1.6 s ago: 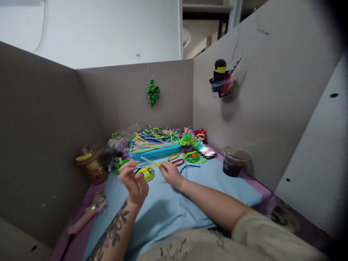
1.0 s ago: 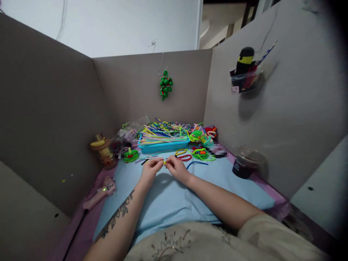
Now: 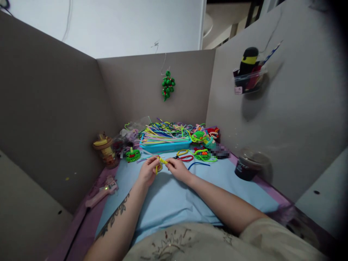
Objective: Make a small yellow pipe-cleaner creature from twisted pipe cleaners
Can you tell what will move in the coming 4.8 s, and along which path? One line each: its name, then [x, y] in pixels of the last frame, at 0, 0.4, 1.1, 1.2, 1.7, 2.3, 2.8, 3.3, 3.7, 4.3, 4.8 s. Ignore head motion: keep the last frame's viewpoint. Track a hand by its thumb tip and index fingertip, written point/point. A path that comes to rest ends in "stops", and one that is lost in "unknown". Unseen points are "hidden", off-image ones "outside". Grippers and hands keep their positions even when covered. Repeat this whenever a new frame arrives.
left hand: [160, 159]/[159, 157] [163, 162]/[163, 160] [162, 162]/[161, 161] [160, 162]/[158, 162] [158, 164]/[159, 163] [160, 167]/[163, 165] [157, 168]/[159, 170] [159, 170]/[162, 170] [160, 170]/[163, 171] [159, 161]/[156, 155] [163, 163]/[163, 160]

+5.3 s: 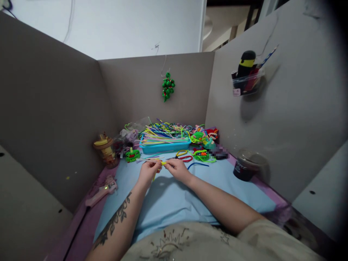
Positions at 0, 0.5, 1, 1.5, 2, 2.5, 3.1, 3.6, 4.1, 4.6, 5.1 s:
right hand: [164, 165]/[164, 169] [164, 166]/[162, 163] [165, 165]/[164, 168] [165, 165]/[163, 166] [167, 166]/[165, 170] [165, 166]/[163, 169] [166, 165]/[165, 168] [166, 164]/[164, 165] stops

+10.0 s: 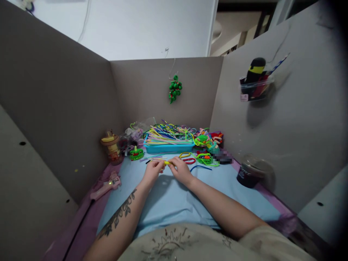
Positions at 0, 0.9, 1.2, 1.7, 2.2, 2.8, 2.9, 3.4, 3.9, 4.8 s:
yellow pipe cleaner: [166, 163] [167, 163] [166, 163] [165, 163] [164, 163] [164, 161] [164, 161] [164, 161] [161, 160] [154, 157]
thin pale translucent rod: hidden hidden hidden hidden hidden [159, 159] [159, 159] [157, 158] [157, 159] [151, 157]
left hand: [165, 162]/[166, 165] [164, 160]/[165, 167] [163, 160]/[165, 167] [163, 163]/[162, 165] [163, 161]/[163, 165] [159, 159]/[158, 161] [159, 159]/[158, 161] [159, 158]/[157, 161] [167, 164]/[165, 158] [160, 159]/[159, 157]

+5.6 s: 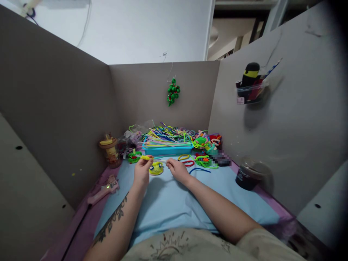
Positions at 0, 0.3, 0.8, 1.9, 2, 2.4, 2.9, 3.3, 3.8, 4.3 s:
yellow pipe cleaner: [146, 158] [143, 157] [137, 152] [165, 165] [165, 166] [169, 167] [169, 168] [166, 169] [170, 167] [166, 170]
thin pale translucent rod: [154, 160] [157, 160] [176, 154] hidden hidden hidden hidden hidden hidden hidden
left hand: [153, 159]/[151, 157] [151, 158]/[149, 156] [143, 154]/[143, 153] [163, 166]/[164, 166] [164, 167]/[164, 166] [165, 170]/[167, 168] [165, 168]/[165, 168] [167, 170]/[166, 169] [167, 170]/[166, 168] [165, 169]/[165, 171]
right hand: [168, 165]/[166, 165] [170, 164]/[167, 166] [190, 156]/[189, 158] [168, 166]/[169, 164] [167, 168]/[167, 165] [167, 168]/[168, 167] [167, 169]/[168, 169] [169, 171]/[166, 172] [167, 169]/[167, 167] [169, 171]/[166, 171]

